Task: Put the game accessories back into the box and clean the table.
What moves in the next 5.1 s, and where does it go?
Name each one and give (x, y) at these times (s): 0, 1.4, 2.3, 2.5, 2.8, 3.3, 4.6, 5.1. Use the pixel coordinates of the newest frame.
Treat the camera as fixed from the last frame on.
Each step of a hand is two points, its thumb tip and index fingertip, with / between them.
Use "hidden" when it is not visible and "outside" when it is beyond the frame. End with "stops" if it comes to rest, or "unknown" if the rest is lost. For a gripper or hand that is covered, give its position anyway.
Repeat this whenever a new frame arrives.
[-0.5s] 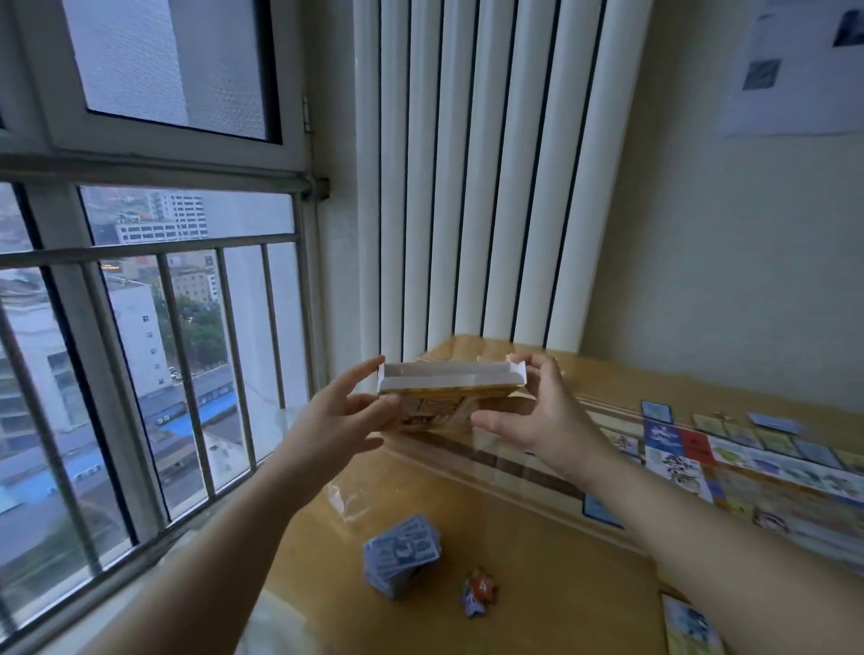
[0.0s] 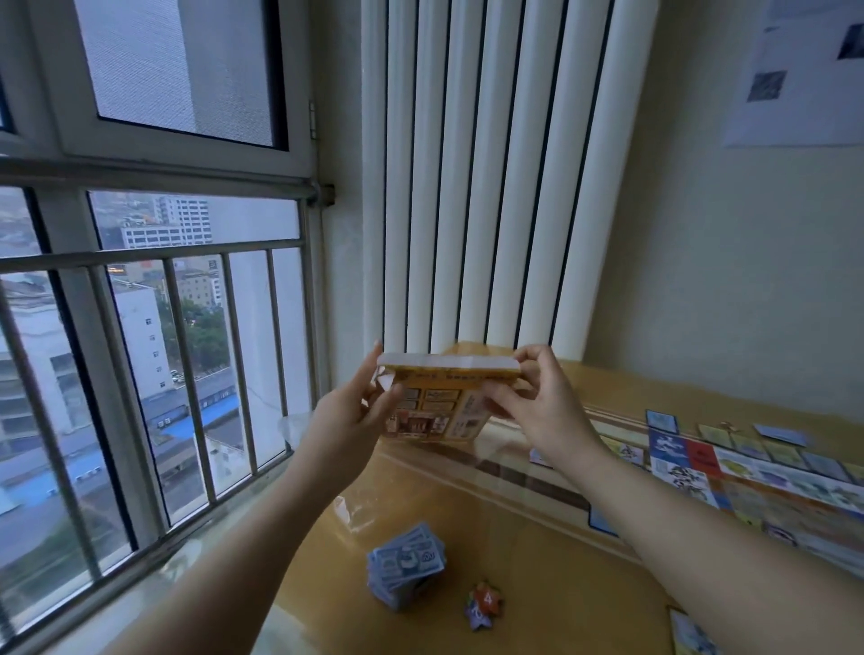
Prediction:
yellow game box: (440, 401) (440, 386) (441, 388) (440, 388) (439, 389) (439, 388) (461, 317) (539, 275)
left hand: (402, 382)/(391, 332) (403, 306)/(412, 300) (406, 302)/(415, 313) (406, 301)/(414, 316) (408, 306)/(412, 315) (421, 304)/(422, 313) (441, 315)/(444, 279) (547, 352)/(566, 307)
right hand: (481, 379)/(505, 364) (491, 314)/(479, 327) (490, 313)/(483, 332) (489, 314)/(480, 330) (487, 317)/(479, 330) (464, 312)/(454, 320) (504, 273)/(505, 304) (548, 301)/(544, 301)

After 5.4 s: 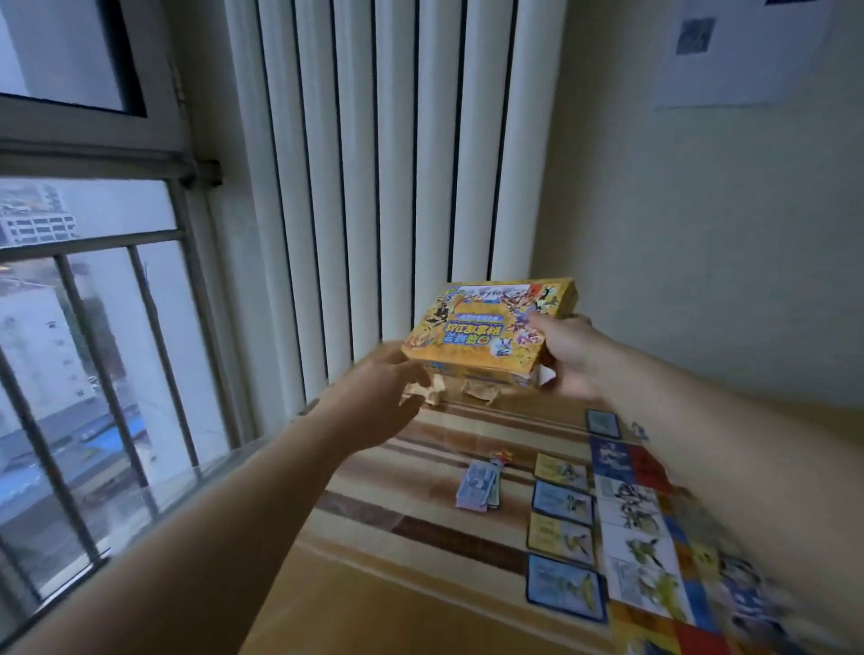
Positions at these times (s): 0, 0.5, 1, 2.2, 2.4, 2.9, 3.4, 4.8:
yellow game box: (489, 325) (482, 296) (459, 323) (443, 356) (443, 356) (443, 356) (443, 356) hidden
clear plastic wrap: (169, 497) (169, 497) (169, 497) (286, 470) (288, 433) (267, 405) hidden hidden
left hand: (424, 390)/(430, 376) (471, 386)/(460, 349) (488, 386)/(474, 381) (337, 494)/(313, 437) (318, 412)/(288, 400) (233, 329)/(311, 312) unknown
right hand: (519, 313)/(526, 326) (510, 294)/(509, 296) (494, 313)/(488, 320) (371, 464)/(375, 449) (351, 406)/(345, 403) (245, 368)/(229, 407) unknown

